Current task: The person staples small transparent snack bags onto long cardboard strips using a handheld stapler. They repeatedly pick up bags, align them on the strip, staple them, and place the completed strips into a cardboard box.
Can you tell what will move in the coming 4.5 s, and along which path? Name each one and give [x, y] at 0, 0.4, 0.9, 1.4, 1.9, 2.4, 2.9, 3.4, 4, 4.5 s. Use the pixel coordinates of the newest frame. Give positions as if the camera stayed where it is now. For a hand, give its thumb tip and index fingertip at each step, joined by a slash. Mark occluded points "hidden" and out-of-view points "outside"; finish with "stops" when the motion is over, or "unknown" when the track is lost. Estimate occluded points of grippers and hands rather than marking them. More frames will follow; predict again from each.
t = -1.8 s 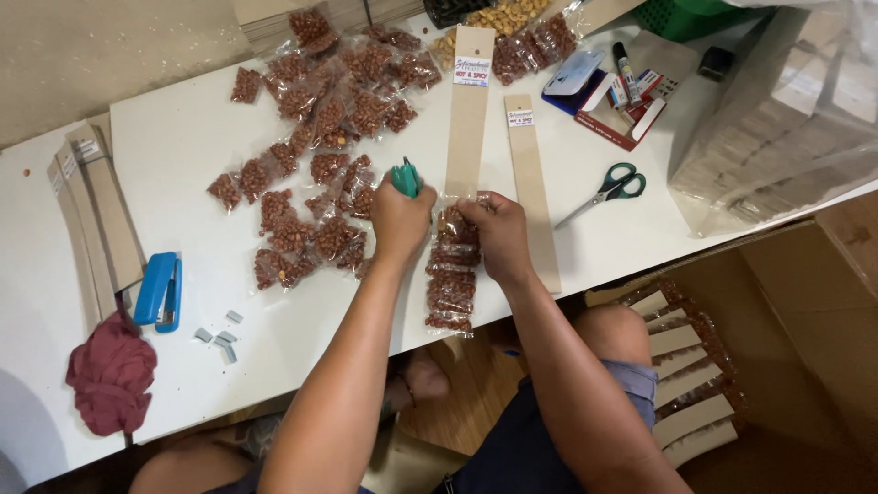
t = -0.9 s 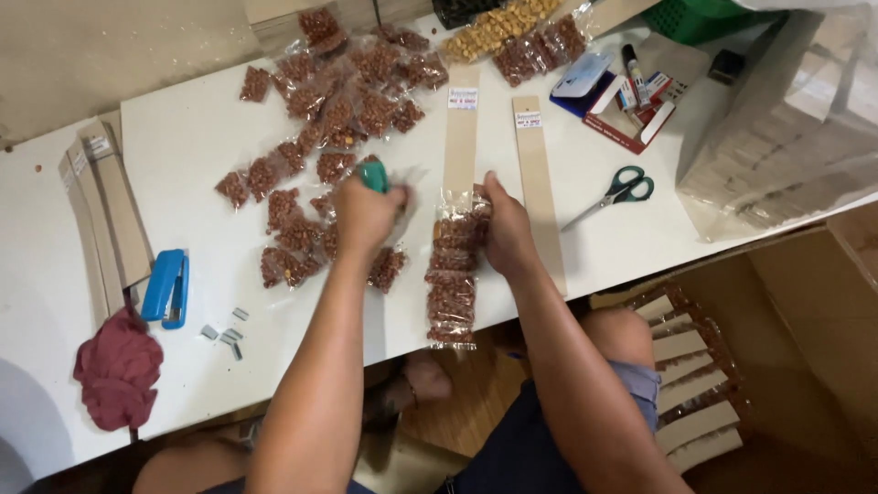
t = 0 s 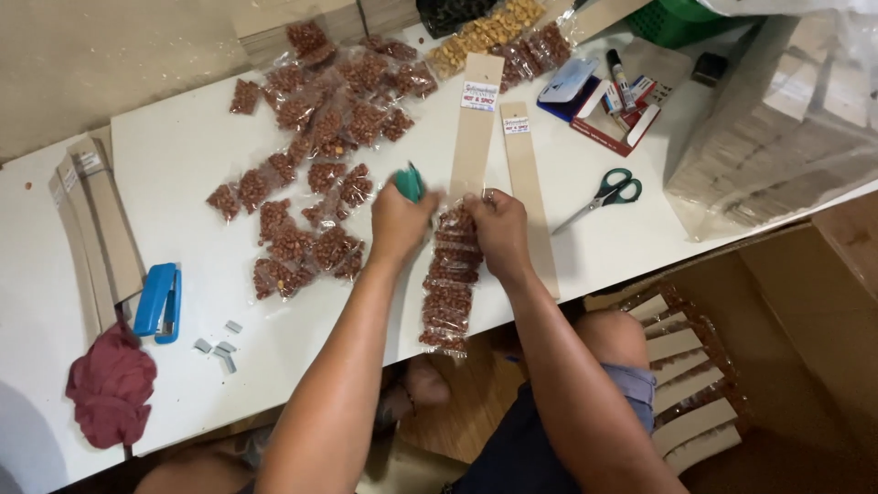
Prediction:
green stapler: [409, 182] [402, 154] [341, 175] [408, 156] [395, 138] [395, 178] [393, 181] [384, 202] [434, 246] [395, 142]
labelled cardboard strip: [464, 203] [440, 210] [433, 226] [445, 225] [445, 225] [425, 240] [419, 242] [427, 243] [435, 233] [437, 243]
small bag of red peanuts: [325, 176] [325, 176] [389, 199] [443, 218] [444, 219] [424, 237] [419, 240] [424, 238] hidden hidden
small bag of red peanuts: [457, 224] [441, 235] [431, 243] [442, 247] [441, 250] hidden hidden hidden hidden hidden
left hand: [441, 200]/[422, 195] [418, 132]/[437, 145] [345, 191]/[338, 177] [442, 175]/[412, 148] [418, 118]/[422, 136] [398, 137]/[408, 160] [396, 130]/[404, 147] [412, 215]/[401, 197] [418, 241]/[433, 222] [410, 121]/[417, 142]
right hand: [468, 200]/[467, 209] [454, 207]/[446, 209] [434, 209]/[432, 202] [457, 199]/[452, 206] [461, 201]/[455, 206] [431, 212]/[427, 211] [429, 215]/[427, 213] [434, 219]/[432, 217] [438, 194]/[437, 201] [446, 198]/[443, 200]

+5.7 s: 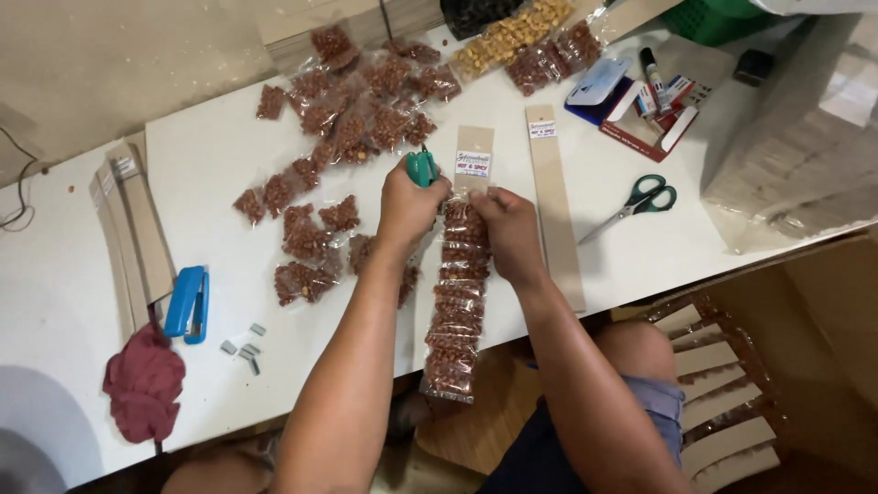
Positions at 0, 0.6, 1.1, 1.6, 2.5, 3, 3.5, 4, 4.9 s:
green stapler: [423, 167] [414, 143] [389, 404] [367, 415] [411, 402] [407, 310] [417, 364] [337, 333] [322, 286]
labelled cardboard strip: [462, 261] [456, 268] [487, 330] hidden hidden hidden hidden hidden hidden
labelled cardboard strip: [554, 206] [554, 206] [554, 206] [554, 206] [554, 206] [494, 271] [330, 260] [328, 261] [354, 218]
small bag of red peanuts: [407, 283] [407, 283] [407, 283] [407, 283] [407, 283] [395, 282] [420, 326] [395, 345] [396, 338]
small bag of red peanuts: hidden hidden [313, 277] [313, 277] [313, 277] [313, 277] [313, 277] [313, 277] [370, 303]
left hand: [444, 183]/[435, 175] [432, 128]/[444, 139] [406, 401]/[411, 412] [395, 411]/[391, 405] [435, 414]/[432, 381] [400, 317]/[393, 301] [406, 357]/[409, 344] [360, 329]/[351, 323] [328, 281]/[319, 284]
right hand: [463, 192]/[467, 192] [464, 209]/[464, 199] [494, 292]/[494, 272] unknown

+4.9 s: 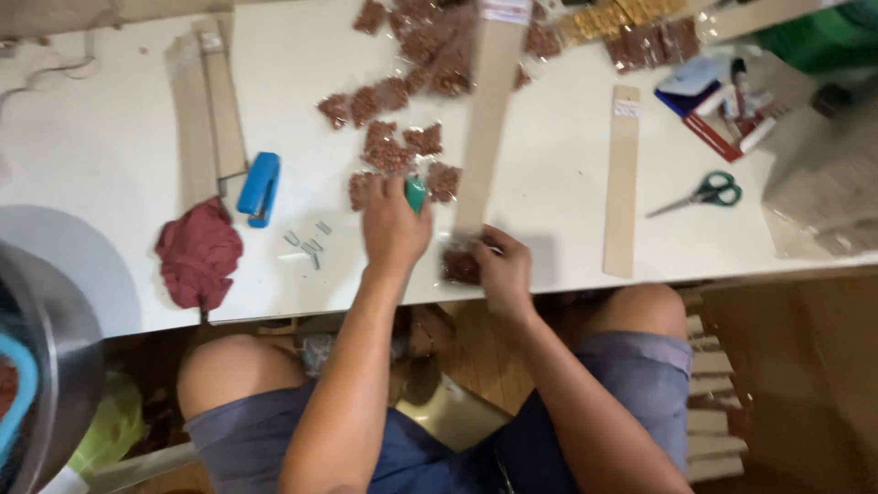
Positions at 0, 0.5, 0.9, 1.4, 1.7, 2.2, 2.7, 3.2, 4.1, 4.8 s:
green stapler: [414, 193] [435, 260] [400, 197] [419, 205] [453, 249] [445, 258] [473, 228] [470, 276] [375, 176] [450, 180]
labelled cardboard strip: [488, 123] [497, 144] [488, 123] [487, 117] [490, 133] [488, 132] [488, 132] [488, 132] [492, 140] [531, 154]
small bag of red peanuts: [461, 265] [475, 268] [466, 266] [470, 266] [472, 253] [476, 229] hidden hidden [474, 260] [464, 248]
small bag of red peanuts: [445, 225] [474, 246] [466, 244] [470, 245] hidden hidden hidden hidden [422, 205] [467, 231]
small strip of staples: [314, 259] [314, 259] [314, 259] [314, 259] [314, 259] [319, 252] [480, 281] hidden hidden hidden
left hand: [424, 189]/[410, 192] [464, 252]/[450, 251] [425, 183]/[432, 197] [430, 168]/[427, 178] [435, 240]/[432, 253] [329, 251]/[323, 241] [482, 281]/[489, 269] [425, 235]/[466, 234] [408, 202]/[390, 188] [468, 205]/[453, 177]
right hand: [473, 239]/[479, 227] [484, 222]/[477, 226] [475, 222]/[472, 227] [479, 222]/[486, 221] [476, 222]/[466, 211] [433, 284]/[441, 243] [469, 229]/[468, 226] [499, 242]/[463, 253] [490, 231]/[498, 224] [486, 219]/[509, 200]

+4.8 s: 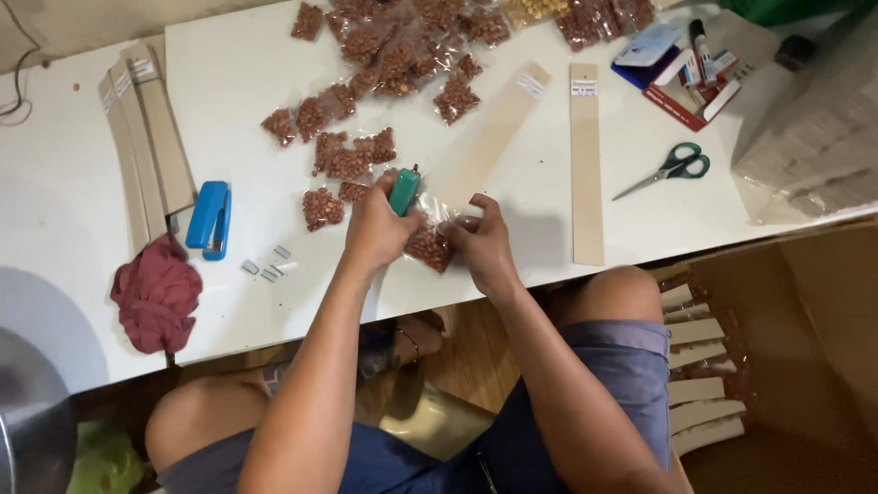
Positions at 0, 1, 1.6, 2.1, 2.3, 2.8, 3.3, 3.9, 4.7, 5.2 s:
green stapler: [403, 191] [393, 177] [290, 196] [394, 243] [366, 177] [383, 196] [387, 178] [444, 204] [411, 181] [420, 153]
labelled cardboard strip: [487, 151] [425, 114] [444, 122] [440, 121] [431, 119] [440, 124] [423, 128] [468, 150] [475, 142] [458, 139]
small bag of red peanuts: [429, 257] [443, 266] [444, 278] [448, 286] [436, 290] [436, 291] [447, 296] [462, 302] stops
small bag of red peanuts: [431, 239] [442, 248] [443, 255] [446, 269] [435, 274] hidden hidden [460, 282] [473, 283] [466, 275]
small bag of red peanuts: [322, 209] [322, 209] [327, 205] [441, 236] [430, 246] [435, 268] hidden hidden hidden hidden
left hand: [424, 215]/[407, 186] [403, 156]/[406, 167] [322, 214]/[296, 201] [410, 240]/[409, 232] [389, 164]/[392, 176] [413, 214]/[396, 201] [408, 161]/[414, 170] [449, 224]/[447, 192] [444, 194]/[428, 188] [438, 137]/[448, 152]
right hand: [447, 225]/[471, 201] [443, 223]/[445, 225] [449, 215]/[441, 214] [442, 217]/[440, 227] [433, 229]/[432, 238] [434, 228]/[434, 230] [437, 233]/[437, 229] [514, 184]/[468, 212] [475, 205]/[474, 204] [464, 210]/[462, 208]

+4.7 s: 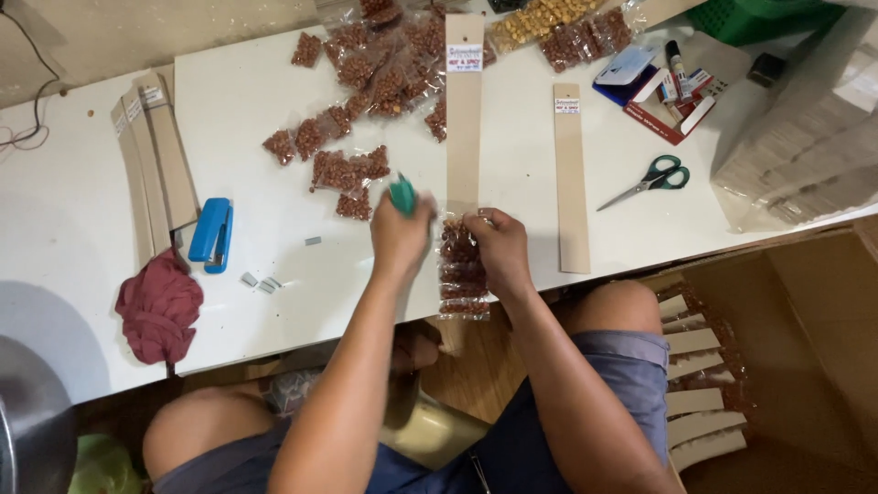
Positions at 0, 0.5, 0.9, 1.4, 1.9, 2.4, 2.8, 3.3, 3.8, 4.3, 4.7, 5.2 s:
green stapler: [402, 195] [410, 168] [375, 187] [393, 158] [400, 152] [431, 214] [396, 184] [407, 176] [414, 138] [345, 159] [398, 182] [449, 244]
labelled cardboard strip: [464, 158] [446, 155] [448, 163] [448, 156] [443, 157] [444, 176] [447, 178] [457, 176] [449, 182] [448, 200] stops
small bag of red peanuts: [464, 310] [458, 309] [456, 294] [464, 299] [456, 308] [456, 313] [455, 313] [458, 315] [449, 325] [448, 328] stops
small bag of red peanuts: [464, 292] [457, 284] [452, 278] [462, 284] [452, 291] [452, 296] [452, 295] [457, 296] [453, 304] [448, 313] stops
small bag of red peanuts: hidden hidden [450, 261] [459, 269] hidden hidden hidden [456, 278] hidden hidden hidden hidden
small bag of red peanuts: [354, 204] [354, 204] [354, 204] [354, 204] [354, 204] [454, 205] [444, 204] [452, 209] [447, 222] [448, 219] hidden hidden
small bag of red peanuts: [328, 169] [328, 169] [328, 169] [328, 169] [328, 169] [328, 169] [328, 169] [328, 169] [328, 169] [372, 157] [447, 200] [451, 202]
left hand: [433, 207]/[419, 201] [427, 153]/[437, 167] [388, 218]/[373, 194] [424, 168]/[408, 161] [412, 160]/[413, 163] [419, 203]/[429, 195] [434, 199]/[412, 185] [438, 184]/[422, 180] [430, 121]/[441, 139] [378, 158]/[355, 161] [428, 194]/[410, 190] [454, 231]/[455, 217]
right hand: [464, 217]/[464, 216] [453, 221]/[451, 220] [465, 178]/[455, 191] [455, 196]/[457, 200] [446, 199]/[447, 199] [471, 167]/[440, 187] [452, 186]/[455, 186] [461, 189]/[459, 190] [454, 199]/[451, 196] [467, 154]/[451, 179] [466, 188]/[461, 192] [465, 185]/[457, 191]

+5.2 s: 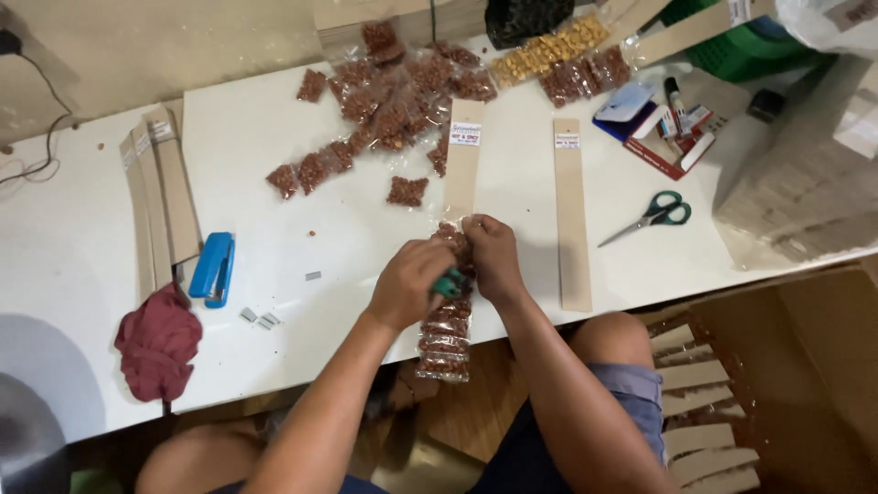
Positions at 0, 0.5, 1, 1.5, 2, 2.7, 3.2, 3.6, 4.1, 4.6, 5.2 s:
green stapler: [447, 284] [416, 192] [417, 168] [439, 210] [429, 159] [345, 143] [422, 165] [430, 152] [309, 139] [435, 171] [440, 151]
labelled cardboard strip: [454, 236] [458, 232] [454, 247] [469, 247] [462, 248] [457, 255] [461, 256] [454, 262] [451, 270] [456, 267] [451, 272]
small bag of red peanuts: [442, 370] [442, 369] [441, 380] [451, 367] [455, 368] [443, 370] [441, 371] [442, 376] [430, 381] stops
small bag of red peanuts: [450, 242] [450, 269] hidden hidden hidden hidden hidden hidden hidden hidden hidden
small bag of red peanuts: [406, 191] [452, 236] [455, 252] hidden hidden hidden hidden hidden hidden hidden hidden
small bag of red peanuts: [283, 180] [283, 180] [283, 180] [283, 180] [283, 180] [283, 180] [283, 180] [283, 180] [339, 163] [467, 222] [459, 232]
small bag of red peanuts: [336, 156] [336, 156] [336, 156] [336, 156] [336, 156] [383, 172] [464, 234] [457, 244] [457, 242] [461, 251] [453, 259]
left hand: [452, 272]/[453, 257] [441, 202]/[430, 194] [442, 163]/[426, 174] [467, 243]/[450, 220] [444, 143]/[450, 165] [376, 166]/[362, 152] [453, 182]/[444, 180] [450, 138]/[460, 158] [337, 165]/[322, 149] [462, 194]/[448, 179] [457, 137]/[463, 153]
right hand: [464, 221]/[457, 227] [468, 222]/[466, 225] [464, 232]/[460, 228] [479, 209]/[469, 220] [470, 224]/[468, 224] [496, 193]/[468, 206] [474, 210]/[471, 215] [469, 213]/[467, 215] [487, 194]/[467, 205] [476, 205]/[474, 214] [467, 209]/[464, 208]

